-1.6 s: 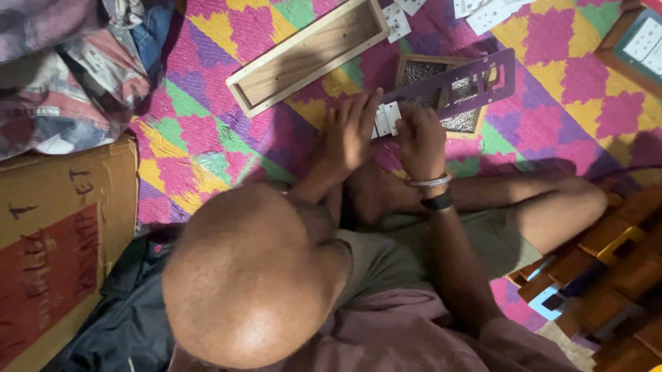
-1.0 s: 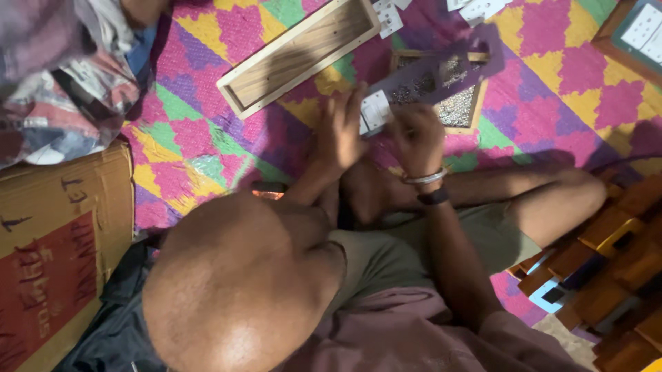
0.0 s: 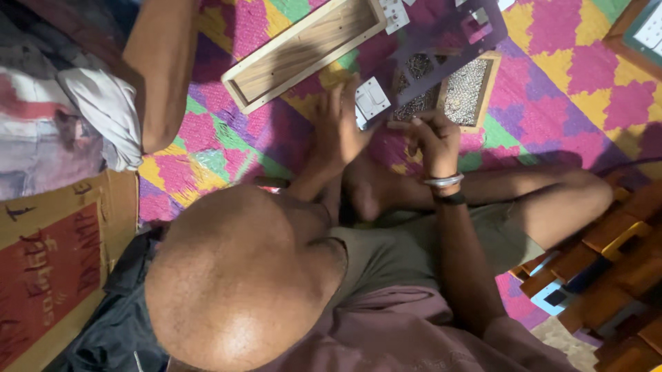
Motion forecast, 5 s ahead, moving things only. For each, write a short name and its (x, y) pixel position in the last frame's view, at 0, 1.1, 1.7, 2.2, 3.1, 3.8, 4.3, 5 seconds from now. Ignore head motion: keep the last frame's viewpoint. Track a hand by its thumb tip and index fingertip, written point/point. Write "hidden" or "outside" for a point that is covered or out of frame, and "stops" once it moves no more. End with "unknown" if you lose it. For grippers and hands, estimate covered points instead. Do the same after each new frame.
left hand: (390, 111)/(363, 49) (375, 121)/(370, 55) (384, 116)/(361, 62) (384, 120)/(365, 63) (376, 127)/(373, 70) (372, 126)/(370, 74) (378, 109)/(351, 63) (376, 124)/(367, 76)
right hand: (412, 117)/(411, 115) (389, 108)/(388, 102) (385, 99)/(403, 101) (381, 101)/(395, 99) (391, 97)/(389, 99) (384, 93)/(390, 101) (417, 95)/(422, 75) (417, 111)/(418, 100)

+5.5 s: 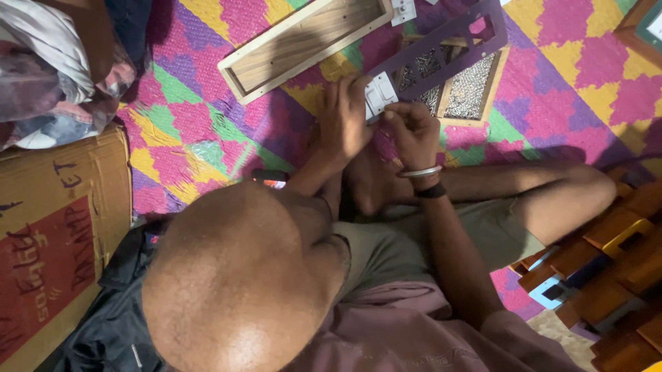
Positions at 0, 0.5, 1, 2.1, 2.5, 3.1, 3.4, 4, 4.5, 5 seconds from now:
purple switchboard panel with white switches: (434, 60) (432, 58) (427, 44) (437, 61) (443, 63) (427, 43) (438, 61) (437, 62) (437, 63) (452, 60)
left hand: (370, 121)/(368, 74) (373, 112)/(365, 65) (375, 108)/(350, 60) (369, 108)/(371, 61) (373, 117)/(368, 60) (377, 106)/(350, 53) (368, 112)/(364, 59) (376, 103)/(368, 56) (368, 103)/(372, 48) (401, 116)/(382, 53)
right hand: (384, 108)/(386, 102) (378, 100)/(400, 98) (402, 92)/(407, 81) (384, 73)/(390, 68) (407, 58)/(421, 60) (416, 79)/(415, 67) (402, 98)/(405, 92) (369, 80)/(373, 74) (364, 76)/(374, 76) (446, 63)/(449, 67)

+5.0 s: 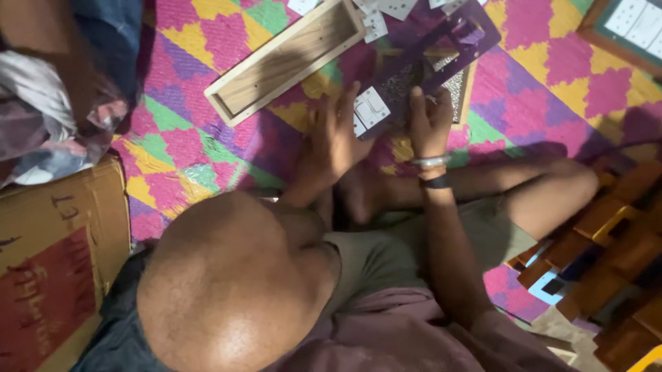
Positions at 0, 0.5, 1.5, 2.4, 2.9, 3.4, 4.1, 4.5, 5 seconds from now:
purple switchboard panel with white switches: (424, 70) (440, 63) (415, 66) (415, 69) (414, 70) (413, 68) (411, 70) (416, 72) (397, 63)
left hand: (383, 126)/(358, 70) (395, 134)/(410, 91) (355, 85)/(395, 78) (361, 86)/(392, 82) (360, 83)/(388, 84) (363, 84)/(392, 83) (364, 82)/(394, 84) (373, 78)/(404, 77) (348, 64)/(392, 62)
right hand: (419, 74)/(422, 77) (443, 59)/(435, 53) (433, 92)/(435, 87) (392, 97)/(388, 93) (392, 96)/(390, 92) (391, 101)/(395, 95) (390, 99)/(394, 95) (393, 89)/(397, 104) (372, 126)/(378, 98)

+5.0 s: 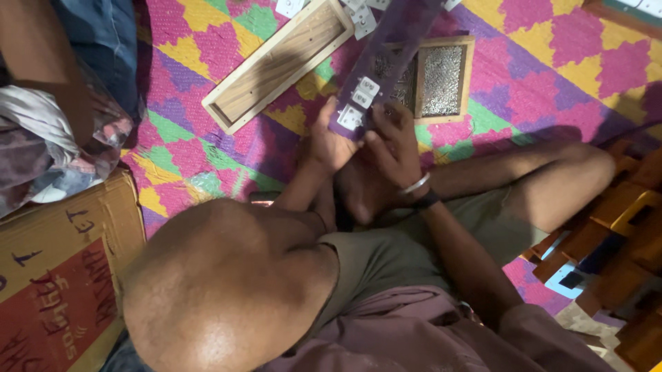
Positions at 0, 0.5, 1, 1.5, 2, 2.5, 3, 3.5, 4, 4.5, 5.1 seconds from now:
left hand: (336, 63)/(381, 57) (333, 63)/(379, 54) (333, 70)/(375, 62) (331, 67)/(376, 64) (337, 65)/(382, 66) (344, 62)/(392, 62) (349, 63)/(394, 61) (351, 68)/(381, 50) (348, 60)/(386, 55) (348, 61)/(388, 60) (330, 51)/(381, 45)
right hand: (369, 123)/(373, 94) (365, 128)/(373, 93) (366, 126)/(380, 80) (433, 98)/(437, 93) (431, 89)/(432, 90) (380, 101)/(377, 98) (376, 101)/(381, 98) (385, 91)/(390, 111) (378, 91)/(385, 102) (382, 88)/(385, 102) (375, 120)/(373, 98)

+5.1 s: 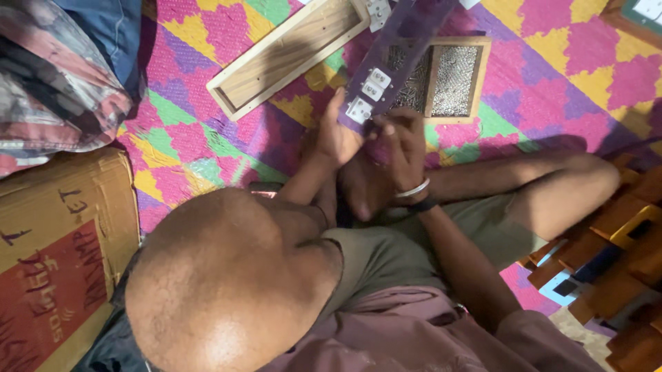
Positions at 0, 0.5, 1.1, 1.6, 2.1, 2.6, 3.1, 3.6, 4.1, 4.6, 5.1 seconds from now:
purple switchboard panel with white switches: (397, 54) (397, 53) (403, 57) (424, 61) (431, 60) (435, 60) (438, 63) (432, 63) (431, 57) stops
left hand: (346, 42)/(398, 40) (344, 45)/(397, 41) (354, 51)/(401, 49) (390, 85)/(401, 55) (386, 100)/(378, 84) (374, 121)/(379, 92) (400, 111)/(412, 75) (389, 70)/(412, 63) (379, 70)/(399, 57) (389, 85)/(399, 69) (389, 76)/(407, 59)
right hand: (383, 117)/(382, 94) (380, 124)/(384, 94) (436, 85)/(433, 80) (404, 90)/(407, 85) (405, 87)/(407, 82) (398, 81)/(404, 82) (412, 69)/(424, 72) (442, 67)/(451, 65) (441, 85)/(442, 83) (389, 95)/(391, 87) (392, 95)/(395, 90)

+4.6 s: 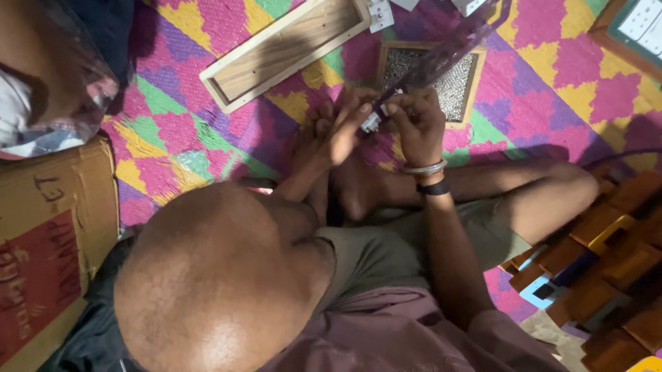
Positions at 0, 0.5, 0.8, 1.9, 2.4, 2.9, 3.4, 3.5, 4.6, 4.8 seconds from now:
purple switchboard panel with white switches: (434, 62) (432, 61) (432, 60) (439, 61) (457, 55) (420, 32) (436, 85) (435, 81) (423, 63) (423, 65)
white five-pin socket: hidden hidden hidden hidden hidden outside (408, 99) (406, 96) (392, 80) (392, 80)
left hand: (386, 86)/(396, 72) (387, 78)/(405, 62) (386, 76)/(401, 57) (393, 96)/(404, 77) (390, 115)/(378, 39) (375, 100)/(337, 30) (370, 136)/(371, 73) (370, 133)/(370, 70) (368, 116)/(354, 55) (367, 118)/(355, 56)
right hand: (384, 97)/(387, 89) (387, 97)/(390, 92) (384, 101)/(389, 96) (403, 78)/(415, 79) (423, 83)/(418, 84) outside (417, 96)/(419, 75) (416, 93)/(422, 73) (412, 88)/(416, 89) (406, 95)/(406, 87)

